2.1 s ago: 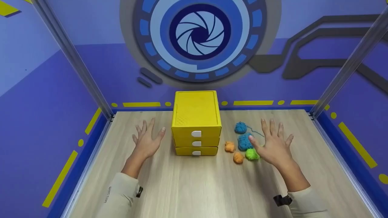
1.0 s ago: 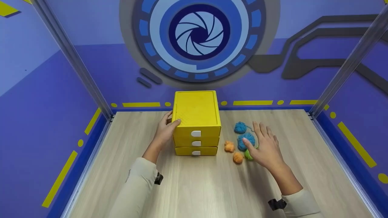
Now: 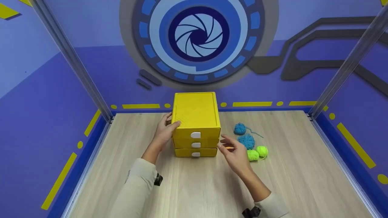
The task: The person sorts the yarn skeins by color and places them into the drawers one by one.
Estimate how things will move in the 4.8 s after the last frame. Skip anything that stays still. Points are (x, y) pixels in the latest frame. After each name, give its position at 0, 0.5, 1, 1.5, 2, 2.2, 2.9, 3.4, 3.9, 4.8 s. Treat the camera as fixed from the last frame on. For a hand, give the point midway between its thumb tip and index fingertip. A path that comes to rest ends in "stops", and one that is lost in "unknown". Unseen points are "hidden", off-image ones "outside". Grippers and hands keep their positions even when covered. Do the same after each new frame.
yellow top drawer with white handle: (196, 133) (196, 133) (196, 133) (196, 134) (196, 134) (196, 134) (196, 136) (195, 139) (195, 143) (195, 148)
right hand: (221, 142) (209, 140) (202, 139) (201, 138) (201, 138) (201, 138) (202, 142) (202, 147) (201, 154) (201, 165)

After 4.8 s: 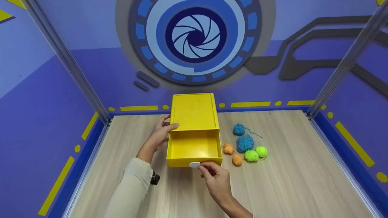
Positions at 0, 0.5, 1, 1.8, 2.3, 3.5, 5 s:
right hand: (201, 167) (201, 169) (213, 169) (261, 158) (269, 157) (270, 153) (262, 154)

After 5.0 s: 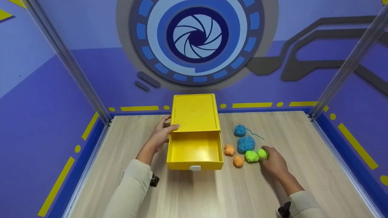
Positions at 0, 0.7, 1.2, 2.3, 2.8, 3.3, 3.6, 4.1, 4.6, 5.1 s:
small neon green yarn ball: (263, 154) (264, 152) (264, 148) (243, 144) (228, 141) (219, 141) (213, 141) (205, 142) (200, 144) (199, 145)
right hand: (263, 155) (265, 152) (263, 149) (241, 145) (226, 143) (217, 143) (212, 143) (204, 145) (199, 147) (198, 148)

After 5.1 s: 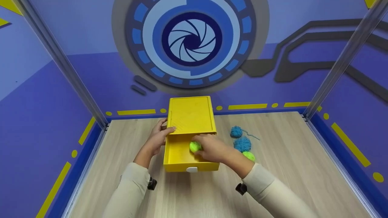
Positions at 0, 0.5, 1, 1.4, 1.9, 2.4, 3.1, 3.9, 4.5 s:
small neon green yarn ball: (195, 147) (195, 147) (196, 158) stops
right hand: (195, 150) (196, 150) (203, 145) (225, 135) (249, 141) (255, 148) (254, 156) (250, 160) (246, 159)

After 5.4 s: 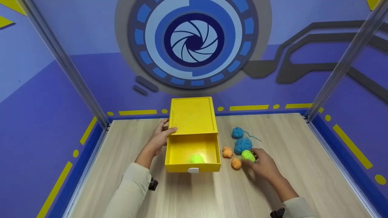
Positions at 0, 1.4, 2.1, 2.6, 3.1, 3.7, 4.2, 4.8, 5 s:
lumpy neon green yarn ball: (248, 156) (227, 141) (209, 138) (201, 141) (199, 146) (198, 148) stops
right hand: (249, 157) (228, 145) (209, 142) (202, 144) (200, 148) (199, 151) (200, 152) (203, 146) (210, 144)

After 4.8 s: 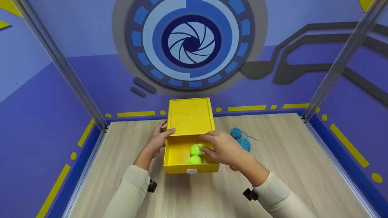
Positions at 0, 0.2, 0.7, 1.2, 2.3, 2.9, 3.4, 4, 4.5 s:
right hand: (201, 147) (208, 145) (225, 149) (224, 163) (205, 176) (198, 175) (198, 174) (198, 169) (199, 163)

